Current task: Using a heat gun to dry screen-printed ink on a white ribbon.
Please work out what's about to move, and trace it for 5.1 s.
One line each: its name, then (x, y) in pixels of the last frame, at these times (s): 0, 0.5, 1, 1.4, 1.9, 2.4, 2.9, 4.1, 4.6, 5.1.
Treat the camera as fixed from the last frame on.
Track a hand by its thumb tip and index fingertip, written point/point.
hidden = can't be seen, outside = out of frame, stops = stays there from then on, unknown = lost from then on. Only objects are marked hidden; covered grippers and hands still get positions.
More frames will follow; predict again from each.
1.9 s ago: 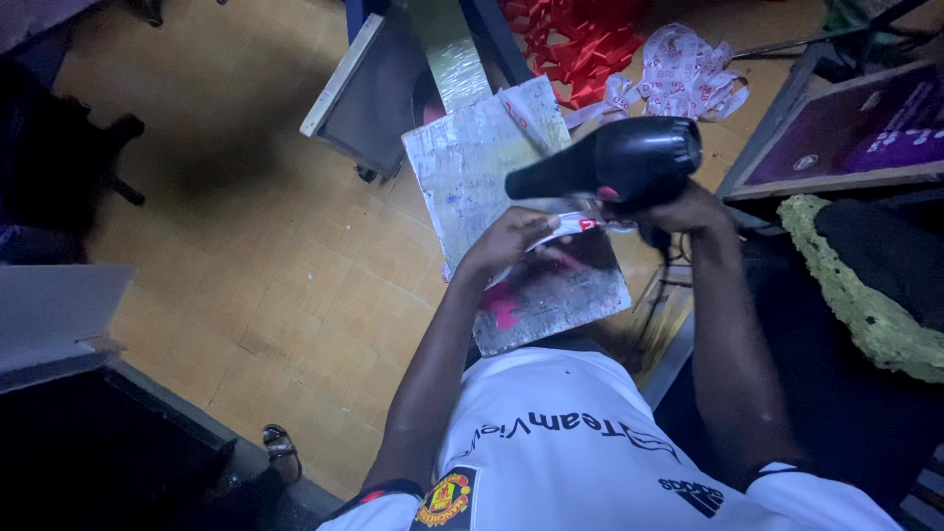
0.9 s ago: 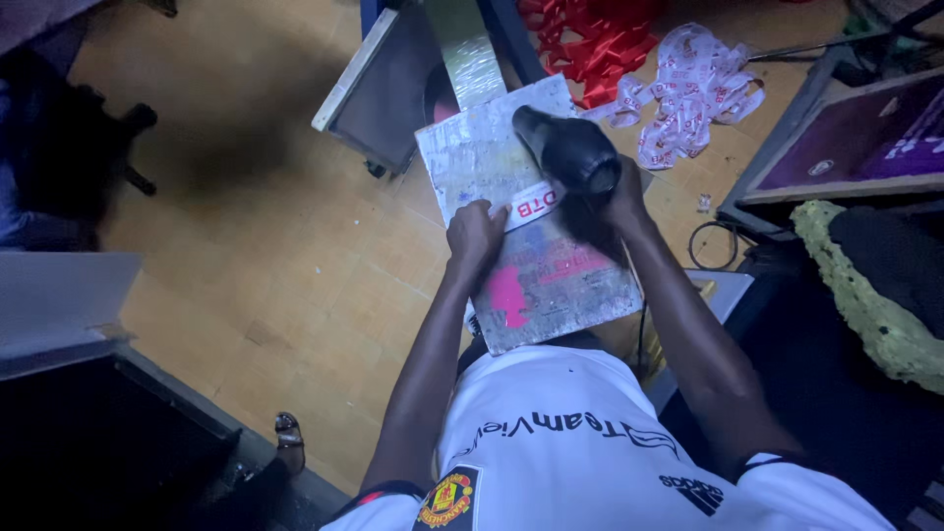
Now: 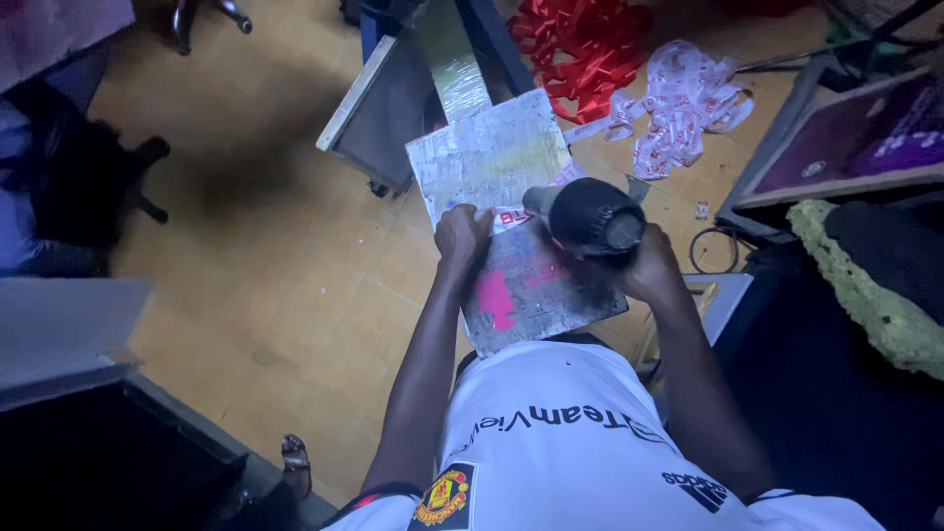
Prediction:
black hair dryer (heat gun): (590, 217) (549, 223) (553, 235) (591, 202) (578, 204) (578, 204) (548, 183) (531, 204) (540, 202) (538, 196)
white ribbon with red lettering: (509, 218) (503, 217) (506, 214) (515, 211) (511, 214) (500, 213) (486, 212) (495, 190) (488, 199) (488, 205)
left hand: (493, 212)/(481, 224) (482, 211)/(478, 226) (475, 214)/(477, 231) (478, 214)/(479, 228) (483, 224)/(478, 223) (461, 239)/(457, 239) (453, 248)/(447, 252) (471, 217)/(470, 225) (468, 217)/(469, 225) (470, 225)/(471, 231)
right hand: (580, 255)/(611, 238) (542, 260)/(570, 247) (541, 273)/(566, 253) (576, 246)/(607, 224) (568, 246)/(597, 221) (563, 244)/(592, 226) (549, 219)/(563, 206) (538, 238)/(548, 211) (538, 248)/(551, 210) (537, 239)/(547, 215)

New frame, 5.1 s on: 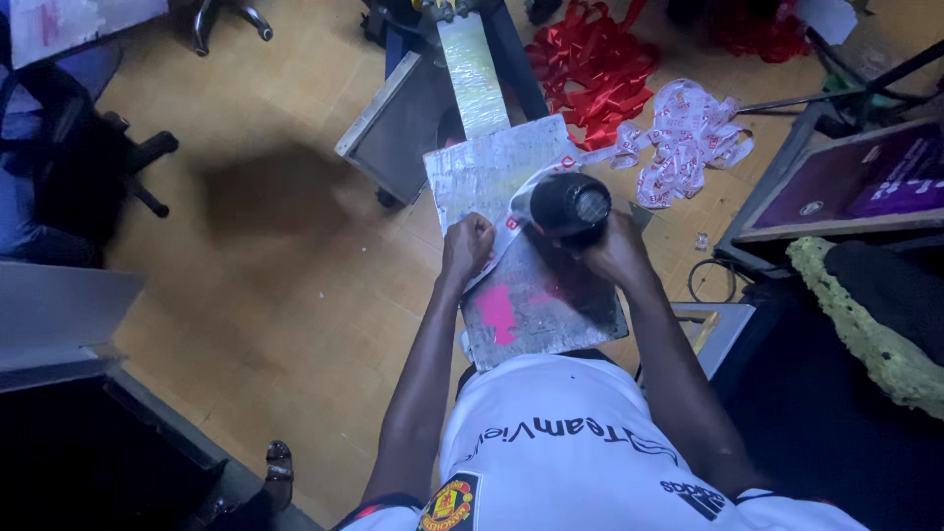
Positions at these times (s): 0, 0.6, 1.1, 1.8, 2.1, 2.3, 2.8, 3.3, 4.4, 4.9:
black hair dryer (heat gun): (568, 208) (574, 206) (577, 195) (574, 199) (604, 196) (594, 204) (605, 245) (606, 258) (621, 279) (579, 278)
white ribbon with red lettering: (512, 215) (513, 214) (518, 215) (511, 206) (569, 289) (528, 251) (521, 265) (522, 273) (519, 280) (500, 274)
left hand: (492, 234)/(492, 239) (482, 225)/(487, 230) (485, 234)/(487, 240) (515, 265)/(509, 257) (546, 296)/(558, 294) (483, 250)/(488, 255) (493, 246)/(477, 257) (495, 254)/(483, 260) (483, 278)/(482, 277) (473, 275)/(468, 274)
right hand: (565, 249)/(575, 227) (569, 245)/(581, 222) (578, 233)/(592, 220) (563, 228)/(576, 203) (590, 227)/(620, 217) (579, 236)/(603, 207) (597, 284)/(621, 258) (591, 298)/(617, 269) (619, 316)/(634, 296) (577, 317)/(589, 297)

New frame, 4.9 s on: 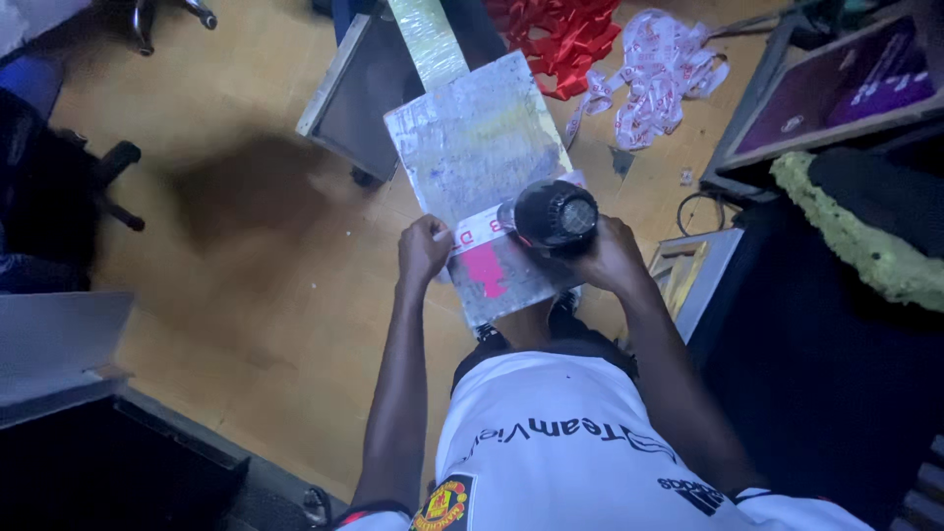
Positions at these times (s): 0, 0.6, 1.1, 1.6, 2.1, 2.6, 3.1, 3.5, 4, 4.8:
black hair dryer (heat gun): (553, 217) (572, 241) (595, 213) (560, 211) (578, 226) (577, 222) (582, 221) (579, 224) (573, 226) (599, 211)
white ribbon with red lettering: (478, 230) (510, 220) (506, 222) (506, 221) (506, 220) (504, 221) (506, 220) (492, 224) (503, 218) (513, 213)
left hand: (450, 235)/(446, 235) (478, 227)/(469, 229) (475, 220)/(474, 228) (477, 219)/(474, 227) (468, 215)/(469, 227) (477, 223)/(475, 227) (462, 228)/(462, 232) (443, 228)/(443, 232) (480, 225)/(463, 216) (471, 224)/(467, 228)
right hand: (556, 257)/(566, 236) (571, 272)/(583, 255) (574, 259)/(595, 232) (565, 240)/(582, 234) (590, 254)/(598, 247) (585, 253)/(593, 247) (595, 252)/(601, 243) (590, 251)/(595, 242) (584, 256)/(588, 247) (603, 241)/(614, 234)

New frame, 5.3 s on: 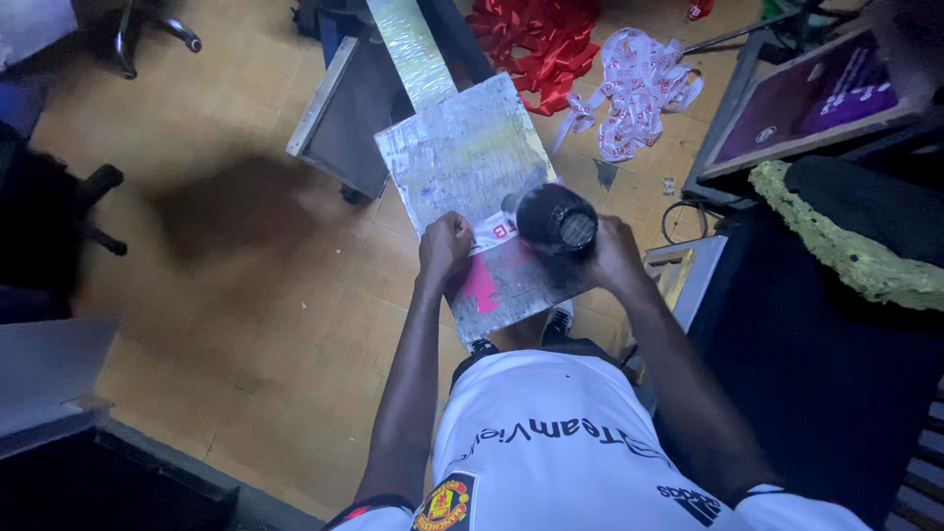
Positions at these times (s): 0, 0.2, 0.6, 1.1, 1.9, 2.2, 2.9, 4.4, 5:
black hair dryer (heat gun): (553, 220) (555, 226) (574, 227) (560, 239) (579, 204) (561, 205) (594, 214) (561, 115) (593, 158)
white ribbon with red lettering: (496, 232) (495, 230) (502, 227) (491, 218) (493, 211) (481, 186) (484, 86) (498, 85) (510, 160)
left hand: (466, 232)/(469, 238) (464, 230)/(466, 235) (471, 236)/(466, 233) (436, 241)/(437, 241) (466, 287)/(464, 282) (467, 275)/(464, 254) (441, 128)/(429, 121) (482, 159)/(483, 156) (577, 265)/(583, 269)
right hand: (573, 253)/(577, 239) (571, 259)/(579, 246) (586, 260)/(592, 249) (574, 266)/(573, 251) (584, 234)/(590, 223) (566, 239)/(573, 220) (569, 226)/(588, 197) (548, 140)/(569, 137) (582, 186)/(606, 176)

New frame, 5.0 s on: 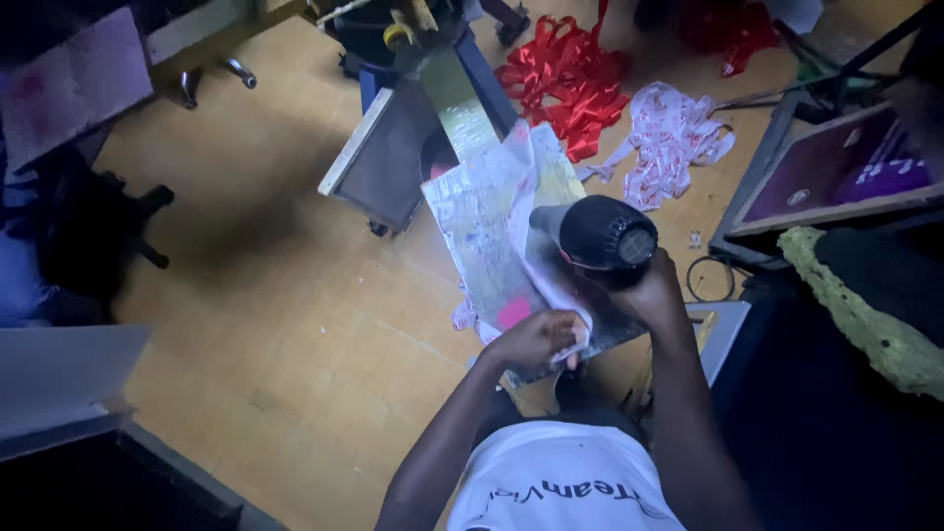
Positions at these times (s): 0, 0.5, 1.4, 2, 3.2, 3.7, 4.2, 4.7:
black hair dryer (heat gun): (602, 236) (604, 246) (596, 236) (612, 204) (612, 179) (593, 143) (582, 102) (588, 100)
white ribbon with red lettering: (522, 229) (472, 235) (505, 242) (578, 264) (578, 248) (528, 184) (502, 169) (507, 165)
left hand: (581, 337)/(587, 342) (505, 290)/(509, 293) (571, 289)/(569, 294) (582, 253)/(589, 255) (548, 246)/(555, 241) (502, 192)/(506, 189) (460, 190)/(463, 188) (469, 173)/(472, 177)
right hand: (588, 264)/(615, 253) (592, 280)/(612, 264) (582, 263)/(599, 254) (591, 250)/(598, 243) (615, 238)/(615, 217) (597, 171)/(607, 140) (551, 140)/(569, 122) (557, 142)/(572, 131)

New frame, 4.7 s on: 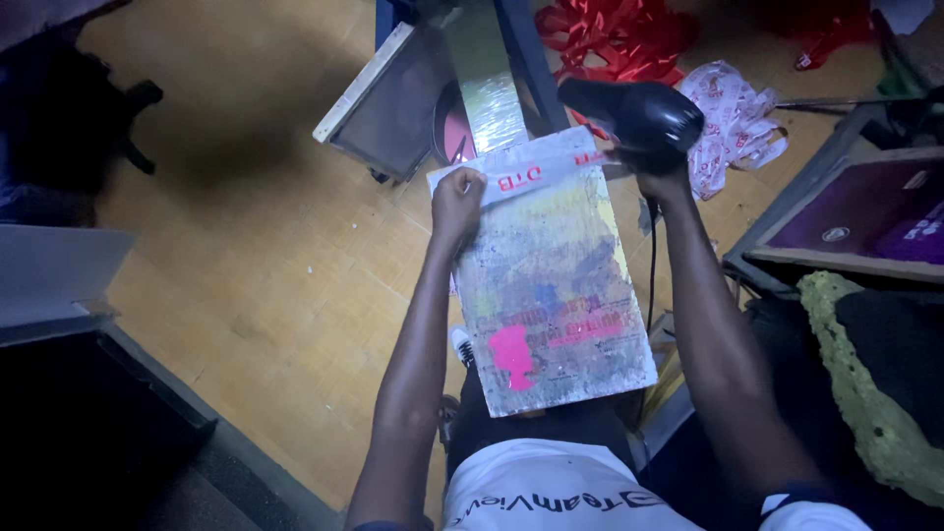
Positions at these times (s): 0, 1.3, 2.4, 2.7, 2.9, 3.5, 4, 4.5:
black hair dryer (heat gun): (640, 115) (553, 286) (544, 288) (524, 298) (547, 287) (553, 285) (580, 279) (576, 280)
white ribbon with red lettering: (528, 174) (491, 254) (485, 260) (475, 258) (479, 263) (490, 259) stops
left hand: (482, 176)/(485, 180) (465, 251)/(461, 257) (458, 254)/(456, 257) (455, 254)/(453, 258) (456, 255)/(454, 260) (455, 254)/(454, 259) (459, 266)/(456, 264) (450, 276)/(445, 264)
right hand: (592, 160)/(613, 146) (541, 328)/(573, 321) (534, 325)/(562, 308) (504, 336)/(531, 309) (528, 323)/(558, 299) (548, 320)/(571, 311) (577, 322)/(591, 302) (578, 319)/(590, 303)

